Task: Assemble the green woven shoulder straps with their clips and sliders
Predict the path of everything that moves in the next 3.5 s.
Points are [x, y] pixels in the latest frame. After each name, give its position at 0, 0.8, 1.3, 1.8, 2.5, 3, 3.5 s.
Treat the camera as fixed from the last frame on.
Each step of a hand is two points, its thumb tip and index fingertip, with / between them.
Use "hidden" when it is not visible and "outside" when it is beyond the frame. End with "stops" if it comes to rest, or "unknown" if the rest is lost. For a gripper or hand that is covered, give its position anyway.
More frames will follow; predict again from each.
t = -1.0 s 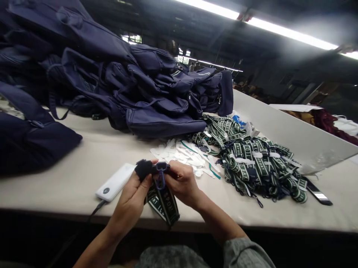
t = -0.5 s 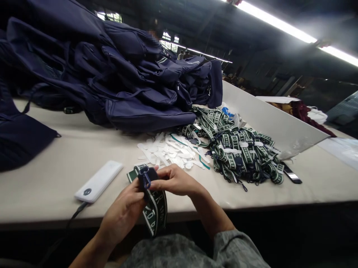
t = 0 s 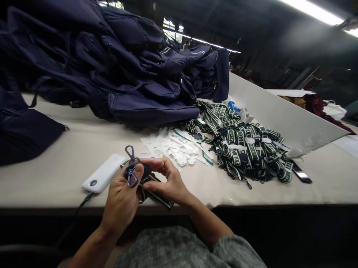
green woven shoulder strap with blue clips: [147, 185] [104, 185] [88, 177] [113, 189] [122, 187] [90, 187] [87, 179]
left hand: [143, 164]/[147, 163] outside/[7, 131] unknown
right hand: [140, 191]/[146, 164] [159, 206]/[144, 186] [172, 172]/[163, 173] [163, 211]/[165, 202] [169, 193]/[180, 201] [165, 199]/[161, 195] [119, 235]/[120, 217]

